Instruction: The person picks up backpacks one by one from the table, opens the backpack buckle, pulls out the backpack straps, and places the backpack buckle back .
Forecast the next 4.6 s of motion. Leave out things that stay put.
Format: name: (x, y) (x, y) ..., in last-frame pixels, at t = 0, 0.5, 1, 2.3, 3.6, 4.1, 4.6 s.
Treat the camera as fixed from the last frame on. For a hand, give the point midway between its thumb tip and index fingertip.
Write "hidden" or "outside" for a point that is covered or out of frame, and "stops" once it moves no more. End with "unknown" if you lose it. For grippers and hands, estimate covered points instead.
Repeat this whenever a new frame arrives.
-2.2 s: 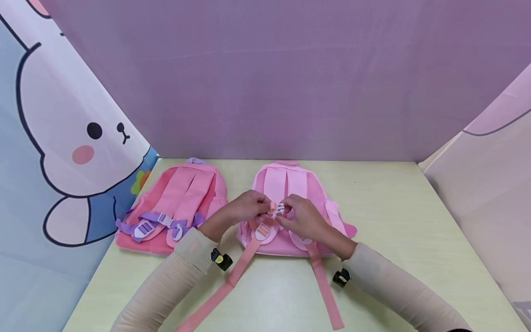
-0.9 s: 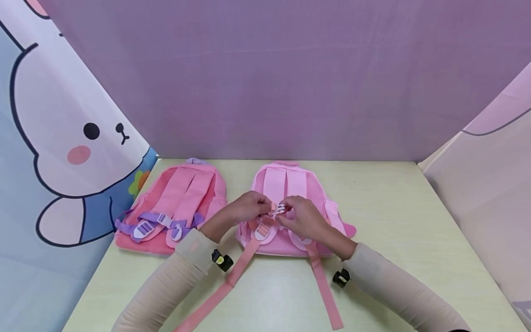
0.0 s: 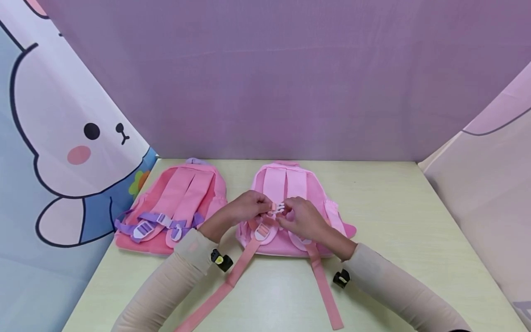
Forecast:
left hand: (270, 209) (271, 208) (272, 208) (273, 226) (253, 194) stops
right hand: (278, 218) (280, 220) (281, 222) (284, 235) (315, 201) (323, 203) (323, 204)

